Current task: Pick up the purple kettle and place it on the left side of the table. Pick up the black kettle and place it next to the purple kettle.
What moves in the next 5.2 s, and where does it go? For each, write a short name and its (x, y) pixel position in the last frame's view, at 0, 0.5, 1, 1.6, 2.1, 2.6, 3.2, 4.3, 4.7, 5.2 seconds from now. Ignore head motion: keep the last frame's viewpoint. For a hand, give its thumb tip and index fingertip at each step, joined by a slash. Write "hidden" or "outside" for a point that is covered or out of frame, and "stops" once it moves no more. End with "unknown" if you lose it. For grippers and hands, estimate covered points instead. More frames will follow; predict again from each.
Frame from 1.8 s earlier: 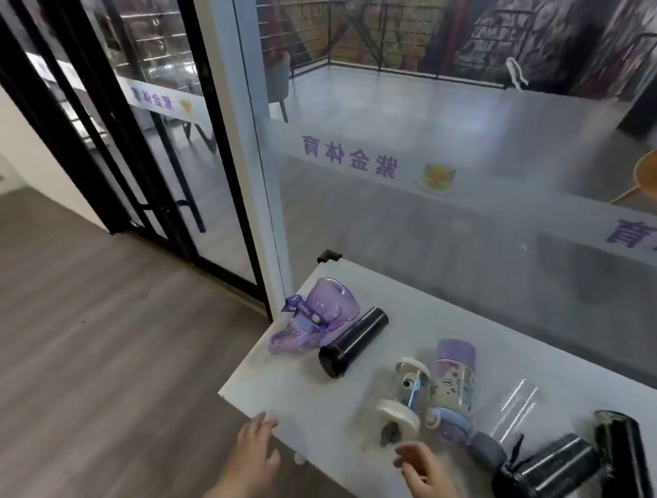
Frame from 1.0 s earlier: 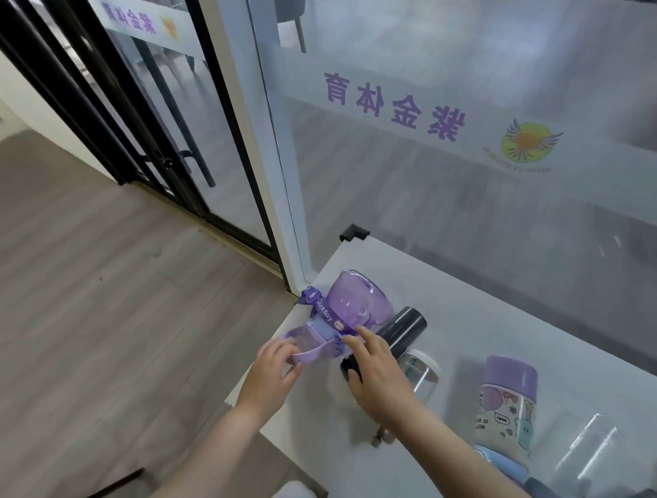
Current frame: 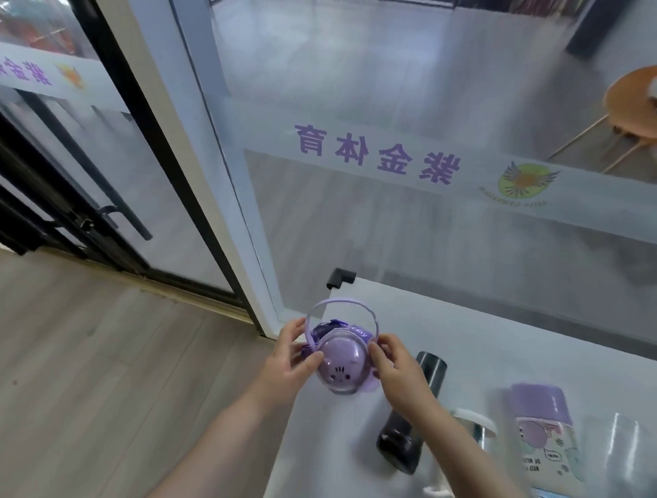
translucent purple kettle with handle: (344, 357) (357, 349) (367, 296) (368, 281) stops
slim black flip-lid bottle: (413, 413) (413, 413) (413, 413) (413, 413) (413, 413) (413, 413) (429, 434) (456, 415) (452, 359) (446, 303)
left hand: (328, 356)/(313, 319) (353, 362)/(338, 314) (362, 303)/(352, 267) (361, 284)/(352, 251) (349, 318)/(343, 288) (383, 431)/(385, 403) (416, 470)/(414, 436) (442, 416)/(445, 397) (375, 397)/(368, 361) (358, 420)/(354, 362)
right hand: (368, 344)/(366, 346) (370, 343)/(381, 339) (375, 290)/(391, 284) (376, 269)/(391, 266) (417, 346)/(430, 324) (413, 456)/(429, 422) (429, 494)/(441, 450) (440, 438)/(471, 400) (438, 372)/(465, 341) (436, 311)/(458, 285)

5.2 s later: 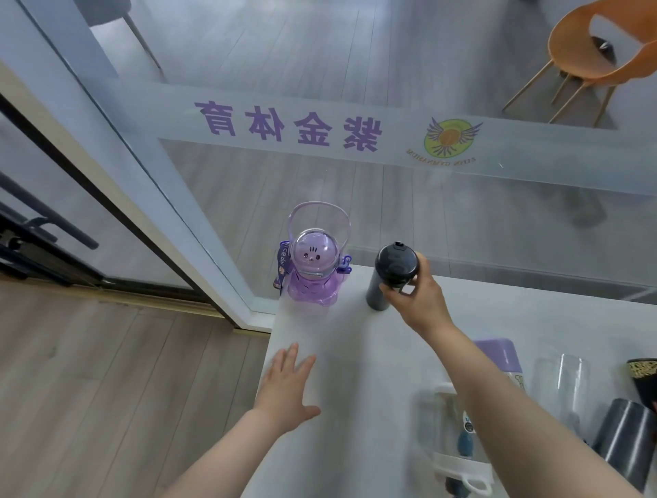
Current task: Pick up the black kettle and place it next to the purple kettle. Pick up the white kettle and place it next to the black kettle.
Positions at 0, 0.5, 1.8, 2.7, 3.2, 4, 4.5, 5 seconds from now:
white-lidded straw bottle: (460, 436) (460, 436) (460, 436) (459, 449) (471, 454) (462, 413) (442, 342) (438, 289)
left hand: (321, 404)/(312, 348) (317, 405)/(310, 348) (447, 433)/(430, 407) (434, 450)/(439, 437) (458, 455)/(462, 439) (455, 427)/(453, 413) (402, 396)/(384, 367) (389, 412)/(369, 359)
right hand: (382, 285)/(401, 255) (379, 279)/(399, 249) (491, 457)/(492, 412) (489, 483)/(476, 435) (504, 439)/(491, 446) (470, 449)/(476, 389) (447, 365)/(453, 315) (443, 307)/(453, 265)

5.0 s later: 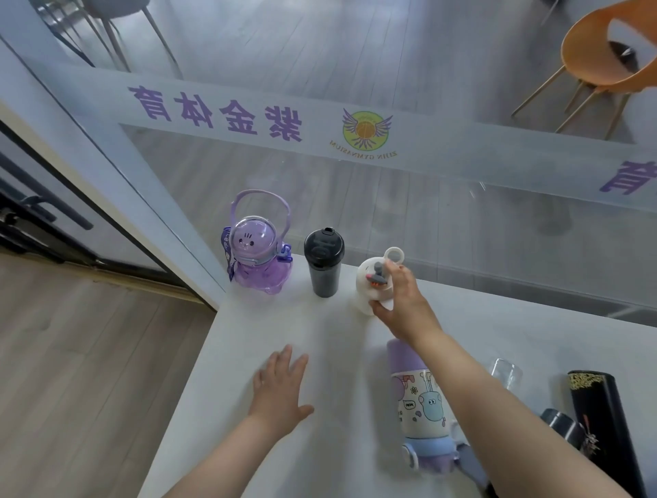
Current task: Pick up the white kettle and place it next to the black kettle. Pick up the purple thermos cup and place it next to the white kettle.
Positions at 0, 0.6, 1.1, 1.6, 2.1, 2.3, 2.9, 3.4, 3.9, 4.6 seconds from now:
purple cartoon-print thermos: (421, 406) (421, 406) (421, 406) (421, 406) (420, 412) (425, 420) (456, 392) (452, 373) (445, 336) (437, 276)
left hand: (314, 401)/(303, 349) (314, 401)/(302, 350) (359, 427)/(345, 379) (370, 470)/(354, 392) (415, 477)/(401, 419) (415, 463)/(398, 418) (462, 377)/(429, 370) (460, 365)/(426, 384) (369, 412)/(347, 375) (358, 439)/(342, 373)
right hand: (372, 302)/(388, 260) (378, 297)/(395, 250) (431, 400)/(435, 363) (441, 438)/(393, 407) (435, 422)/(400, 403) (433, 440)/(408, 386) (488, 400)/(486, 374) (436, 396)/(467, 345) (437, 346)/(463, 300) (438, 287)/(451, 237)

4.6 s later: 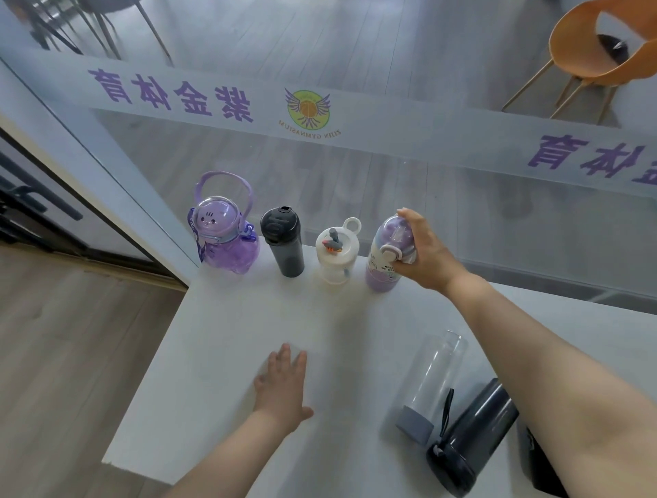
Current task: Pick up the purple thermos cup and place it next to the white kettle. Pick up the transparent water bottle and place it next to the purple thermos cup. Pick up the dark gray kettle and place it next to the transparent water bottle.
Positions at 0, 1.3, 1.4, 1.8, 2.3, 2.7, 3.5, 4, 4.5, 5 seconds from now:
transparent bottle with gray cap: (432, 386) (440, 392) (440, 389) (435, 373) (459, 334) (454, 280) (446, 256) stops
dark gray bottle with strap: (474, 435) (474, 435) (474, 435) (474, 435) (474, 435) (474, 435) (474, 435) (474, 435) (477, 437) (496, 445)
left hand: (313, 407)/(302, 346) (346, 405)/(327, 349) (346, 406)/(327, 348) (348, 407)/(325, 340) (348, 407)/(324, 340) (348, 407)/(325, 340) (348, 406)/(325, 337) (346, 400)/(327, 343) (420, 425)/(417, 405) (484, 477)/(475, 457)
right hand: (387, 261)/(399, 214) (466, 414)/(420, 381) (481, 431)/(432, 392) (441, 381)/(440, 340) (442, 348)/(461, 321) (440, 295)/(458, 282) (442, 283)/(471, 253) (487, 408)/(485, 372) (497, 488)/(479, 430) (508, 482)/(491, 432)

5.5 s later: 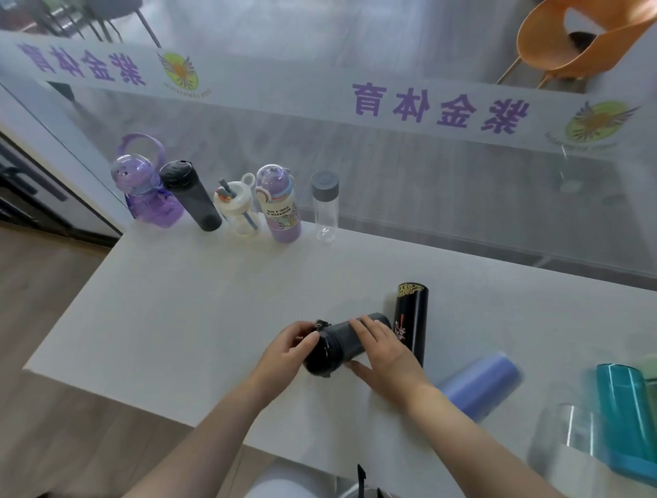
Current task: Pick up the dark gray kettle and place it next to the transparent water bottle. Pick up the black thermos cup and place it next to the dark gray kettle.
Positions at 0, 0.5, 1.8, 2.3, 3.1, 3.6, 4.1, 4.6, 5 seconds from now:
dark gray bottle with strap: (344, 343) (369, 303) (371, 215) stops
black thermos with gold pattern: (410, 327) (410, 327) (410, 327) (410, 327) (389, 336) (395, 337) (397, 325) (397, 293) (400, 291)
left hand: (317, 333)/(324, 332) (337, 293)/(346, 294) (313, 345)/(300, 295) (313, 344)/(301, 296) (376, 385)/(376, 345) (383, 383)/(381, 337) (384, 306)/(384, 328) (391, 265)/(391, 275) (389, 261)/(392, 273)
right hand: (345, 359)/(353, 320) (358, 321)/(372, 290) (360, 232)/(374, 213) (383, 262)/(398, 235) (386, 367)/(401, 330) (387, 363)/(406, 331) (401, 323)/(403, 305) (406, 280)/(408, 273) (384, 303)/(410, 276)

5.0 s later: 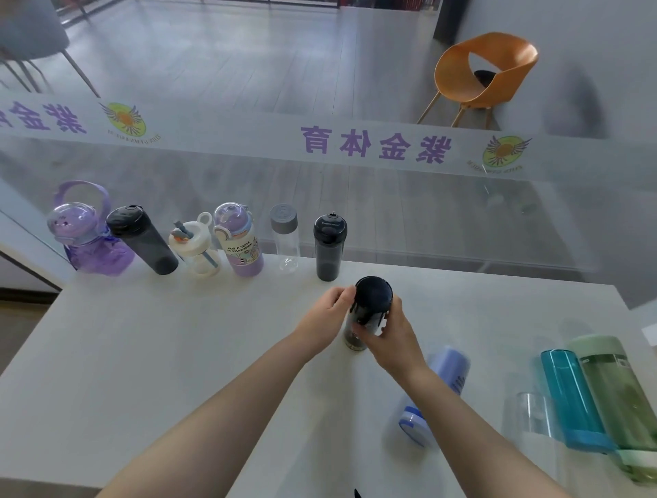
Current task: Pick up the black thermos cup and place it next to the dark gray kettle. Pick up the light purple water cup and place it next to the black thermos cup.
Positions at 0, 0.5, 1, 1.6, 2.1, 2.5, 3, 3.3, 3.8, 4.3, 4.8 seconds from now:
black thermos with gold pattern: (366, 311) (373, 283) (376, 247) stops
light purple cup with blue ring: (435, 395) (435, 395) (435, 395) (435, 395) (435, 395) (435, 395) (437, 394) (447, 386) (456, 378) (467, 342) (433, 279)
left hand: (353, 285)/(357, 295) (296, 384)/(283, 340) (297, 396)/(283, 340) (298, 391)/(282, 339) (313, 374)/(300, 341) (382, 393)/(372, 370) (454, 430)/(425, 396) (458, 416)/(435, 370) (476, 360)/(463, 346) (397, 405)/(374, 353) (395, 411)/(373, 353)
right hand: (353, 325)/(374, 296) (365, 298)/(378, 271) (366, 257)/(380, 235) (365, 251)/(380, 229) (418, 309)/(421, 284) (468, 395)/(456, 363) (471, 433)/(453, 387) (474, 425)/(464, 377) (462, 402)/(467, 356) (461, 364)/(470, 335) (422, 294)/(438, 276)

